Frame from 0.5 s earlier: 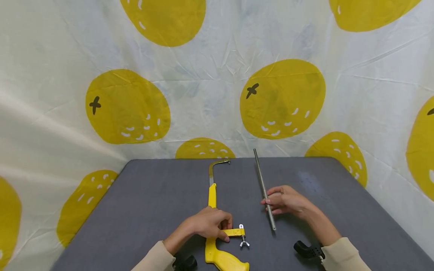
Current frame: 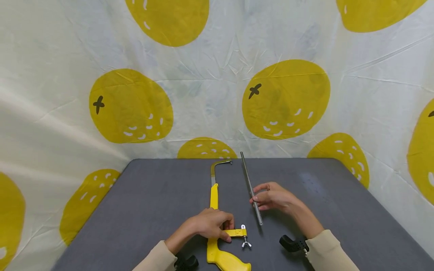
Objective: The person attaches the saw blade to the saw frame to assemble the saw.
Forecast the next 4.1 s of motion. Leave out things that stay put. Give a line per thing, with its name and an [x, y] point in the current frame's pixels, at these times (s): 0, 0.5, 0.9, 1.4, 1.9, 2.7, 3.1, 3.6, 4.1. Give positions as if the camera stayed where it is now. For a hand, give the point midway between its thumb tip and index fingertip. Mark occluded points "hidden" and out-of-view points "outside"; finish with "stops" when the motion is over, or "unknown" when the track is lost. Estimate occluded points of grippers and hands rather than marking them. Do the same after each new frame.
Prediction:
thin metal saw blade: [251, 188] [242, 192] [240, 193] stops
right hand: [257, 196] [248, 199] [246, 200] [246, 199] [246, 200] [246, 200] stops

